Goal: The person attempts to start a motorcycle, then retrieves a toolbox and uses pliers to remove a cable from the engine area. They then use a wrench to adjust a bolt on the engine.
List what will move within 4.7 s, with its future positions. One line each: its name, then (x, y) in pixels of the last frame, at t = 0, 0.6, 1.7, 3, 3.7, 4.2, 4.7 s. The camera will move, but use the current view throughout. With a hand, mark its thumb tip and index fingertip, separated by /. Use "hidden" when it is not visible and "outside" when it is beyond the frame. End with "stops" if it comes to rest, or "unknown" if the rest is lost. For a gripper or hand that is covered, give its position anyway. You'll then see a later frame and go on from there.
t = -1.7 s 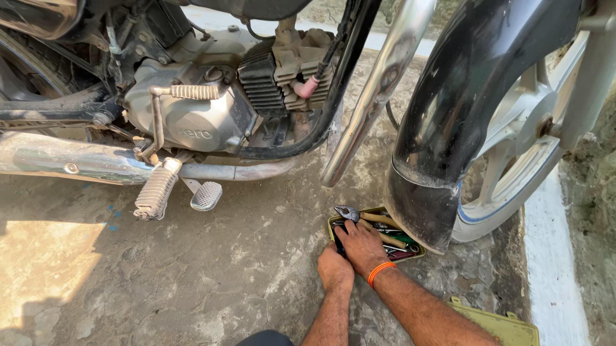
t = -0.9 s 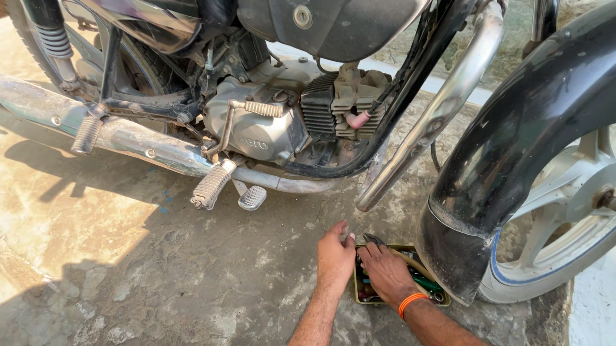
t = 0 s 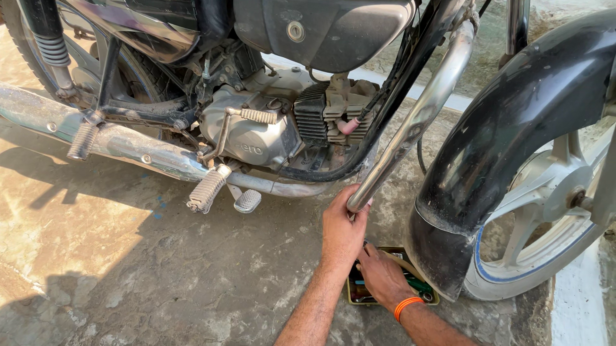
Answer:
pliers with tan handles: (380, 248) (371, 248) (264, 242) (266, 190) (257, 190) stops
left hand: (367, 201)/(362, 185) (355, 191)/(352, 176) (228, 125)/(218, 88) (240, 124)/(219, 106) stops
right hand: (358, 263)/(360, 251) (378, 265)/(379, 237) (252, 242)/(249, 242) (260, 197)/(259, 188) (246, 197)/(256, 182) (240, 196)/(250, 182) (242, 199)/(246, 181)

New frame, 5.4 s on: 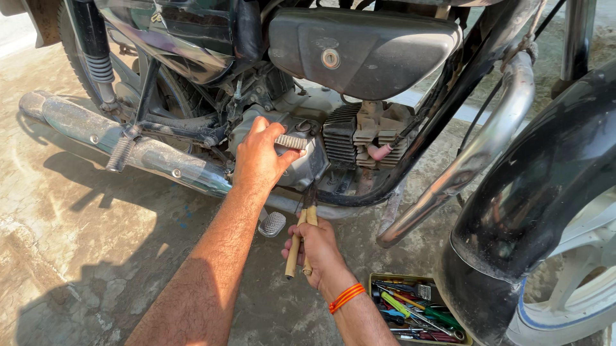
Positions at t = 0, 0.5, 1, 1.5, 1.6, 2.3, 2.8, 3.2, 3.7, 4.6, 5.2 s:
pliers with tan handles: (307, 221) (339, 247) (360, 248) (335, 269) (340, 268) (396, 283) (415, 320) stops
pink spark plug cap on black cable: (379, 152) (379, 152) (379, 152) (379, 152) (379, 152) (379, 152) (379, 152) (384, 177) hidden hidden hidden
left hand: (302, 156)/(284, 133) (306, 161)/(291, 135) (363, 195)/(364, 174) (320, 211)/(345, 199) (311, 203)/(351, 201) (375, 201)/(404, 240) (402, 197)/(390, 170) (397, 186)/(388, 164) (378, 185)/(388, 184) (379, 176)/(388, 193) (375, 168)/(378, 179)
right hand: (298, 228)/(298, 216) (332, 266)/(332, 239) (353, 276)/(346, 251) (324, 284)/(344, 245) (329, 280)/(348, 247) (391, 295)/(399, 268) (441, 233)/(441, 221) (408, 195)/(384, 181) (392, 184)/(390, 156) (402, 190)/(395, 190) (410, 182)/(403, 182)

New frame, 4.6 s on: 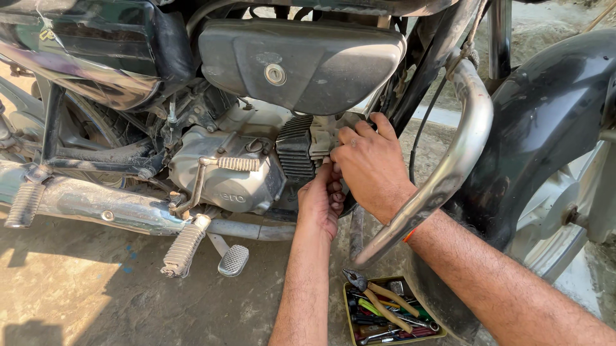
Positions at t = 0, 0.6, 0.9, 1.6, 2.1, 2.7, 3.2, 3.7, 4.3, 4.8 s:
pink spark plug cap on black cable: hidden hidden hidden (317, 146) (307, 148) (317, 153) (323, 157) (327, 159) (338, 164) (339, 165)
left hand: (327, 157)/(339, 172) (323, 151)/(328, 160) (319, 149)/(325, 162) (286, 134)/(310, 141) (293, 139)/(293, 142) (323, 143)/(313, 137) (325, 149)/(314, 147) (326, 152)/(311, 154) (298, 147)/(323, 163) (311, 156)/(315, 164)
right hand: (348, 164)/(342, 166) (354, 156)/(349, 157) (340, 156)/(344, 157) (329, 141)/(323, 128) (330, 114)/(343, 105) (340, 116)/(337, 109) (333, 130)/(327, 117) (334, 132)/(327, 127) (338, 143)/(337, 129) (335, 143)/(334, 144)

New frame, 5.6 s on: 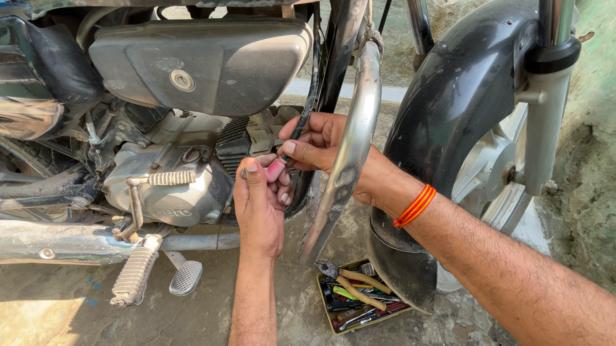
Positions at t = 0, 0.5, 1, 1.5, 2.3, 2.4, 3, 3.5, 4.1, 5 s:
pink spark plug cap on black cable: (274, 170) (279, 174) (287, 168) (289, 174) (297, 178) (296, 177) (285, 172) (280, 170) (275, 165) (273, 152)
left hand: (244, 161)/(272, 157) (257, 156)/(291, 159) (304, 156)/(294, 153) (306, 153)/(293, 162) (313, 175)/(305, 148) (313, 177)/(305, 152) (264, 161)/(278, 154) (260, 171)/(268, 164) (259, 168)/(267, 151) (266, 158)/(264, 145)
right hand: (287, 144)/(284, 134) (287, 151)/(285, 140) (299, 135)/(297, 131) (313, 91)/(306, 99) (320, 116)/(310, 124) (329, 110)/(318, 129) (294, 157)/(292, 154) (297, 163)/(308, 167) (283, 179)/(274, 153) (287, 173)/(275, 155)

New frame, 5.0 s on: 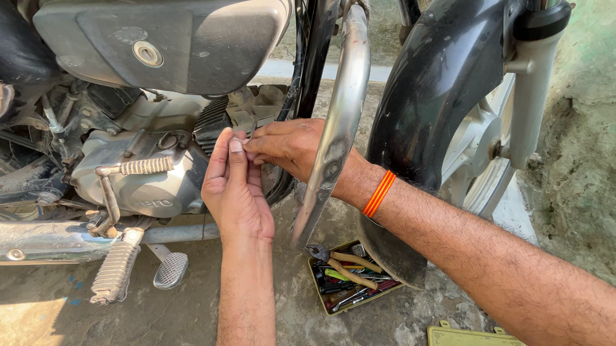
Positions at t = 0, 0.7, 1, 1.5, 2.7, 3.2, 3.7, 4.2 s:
pink spark plug cap on black cable: (242, 140) (265, 155) (260, 157) (268, 152) (267, 157) (264, 147) (265, 150) (265, 163)
left hand: (235, 147)/(231, 133) (240, 145)/(246, 143) (230, 149)/(236, 136) (247, 162)/(250, 150) (269, 167)/(262, 148) (256, 154)/(262, 150) (249, 148)/(252, 135) (248, 159)/(260, 156)
right hand: (259, 161)/(244, 142) (271, 133)/(298, 99) (268, 134)/(266, 129) (288, 113)/(275, 131) (275, 140)/(283, 153) (265, 152)/(276, 146) (266, 135)/(271, 150) (280, 183)/(263, 157)

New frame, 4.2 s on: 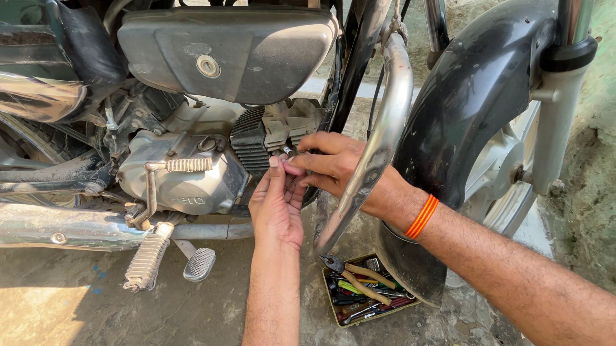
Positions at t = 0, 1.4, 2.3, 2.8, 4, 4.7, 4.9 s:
pink spark plug cap on black cable: (292, 166) (287, 161) (298, 160) (304, 159) (307, 153) stops
left hand: (274, 162)/(286, 161) (283, 164)/(293, 162) (289, 152)/(298, 152) (306, 162)/(312, 160) (305, 161)/(315, 161) (309, 158)/(312, 154) (307, 154)/(312, 154)
right hand: (306, 186)/(291, 160) (300, 170)/(300, 166) (317, 154)/(304, 159) (313, 157)/(325, 159) (314, 154)/(329, 155) (328, 154)/(330, 155) (314, 150)/(320, 152)

